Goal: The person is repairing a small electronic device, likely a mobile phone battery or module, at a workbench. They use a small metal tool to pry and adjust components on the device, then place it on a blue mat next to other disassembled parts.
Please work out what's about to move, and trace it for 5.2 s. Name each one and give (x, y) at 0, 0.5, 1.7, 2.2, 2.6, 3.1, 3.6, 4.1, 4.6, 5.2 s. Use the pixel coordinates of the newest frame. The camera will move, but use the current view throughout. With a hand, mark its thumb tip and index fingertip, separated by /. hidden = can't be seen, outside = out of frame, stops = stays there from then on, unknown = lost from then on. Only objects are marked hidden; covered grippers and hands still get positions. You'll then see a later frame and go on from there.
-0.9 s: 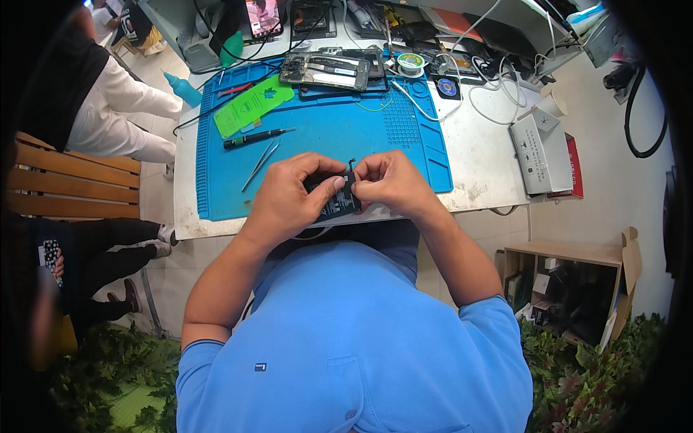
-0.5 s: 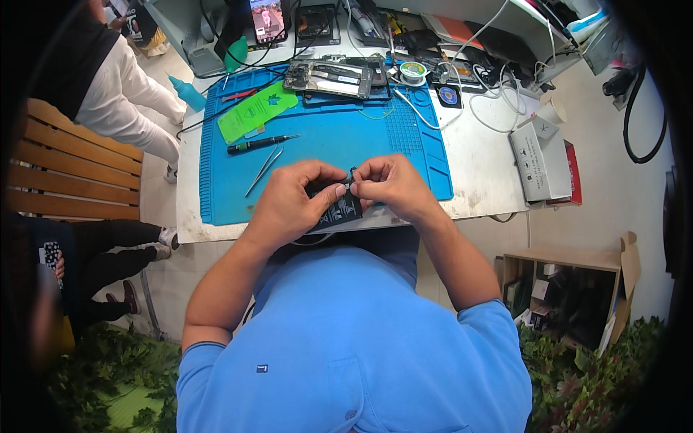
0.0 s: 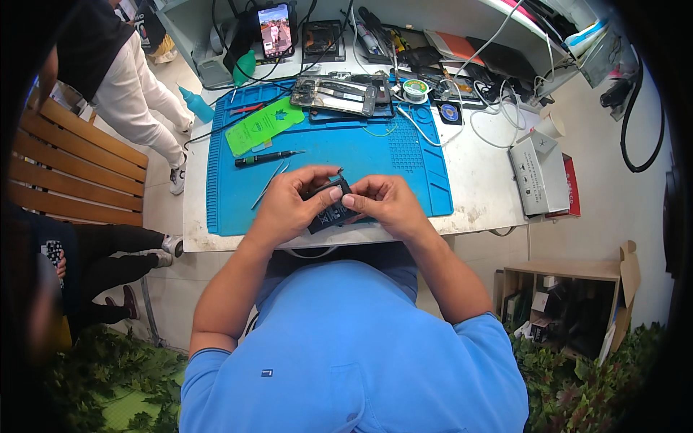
black phone battery: (329, 207) (326, 201) (287, 191) (252, 187) (239, 197) (261, 184) (260, 184) (247, 177) (300, 155) (313, 153)
opened phone with exposed circuitry: (334, 95) (334, 95) (336, 94) (334, 93) (339, 160) (334, 199) (334, 200) (329, 195) (333, 195) (337, 200)
left hand: (338, 192)/(338, 182) (309, 169)/(320, 171) (263, 174)/(265, 177) (229, 192)/(234, 178) (230, 221)/(235, 179) (251, 208)/(249, 172) (253, 210)/(249, 173) (240, 200)/(236, 152) (285, 163)/(291, 138) (301, 157)/(307, 134)
right hand: (346, 199)/(343, 197) (346, 191)/(348, 192) (344, 115)/(351, 77) (350, 113)/(354, 80) (372, 185)/(358, 136) (357, 209)/(342, 175) (355, 201)/(344, 180) (362, 193)/(340, 167) (367, 192)/(357, 176) (364, 202)/(350, 174)

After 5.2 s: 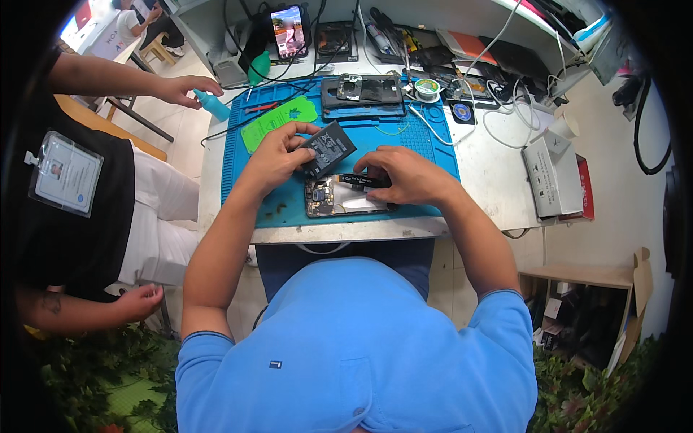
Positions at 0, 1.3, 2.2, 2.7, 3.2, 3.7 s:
black phone battery: (326, 150) (362, 190) (363, 197) (358, 198) stops
left hand: (313, 154)/(319, 132) (348, 186)/(353, 173) (344, 190)/(351, 165) (315, 201)/(316, 175) (308, 203)/(305, 180) (277, 53)/(283, 34)
right hand: (375, 199)/(362, 172) (394, 194)/(395, 182) (389, 196)/(381, 155) (371, 216)/(364, 181) (372, 218)/(364, 179) (352, 224)/(364, 172)

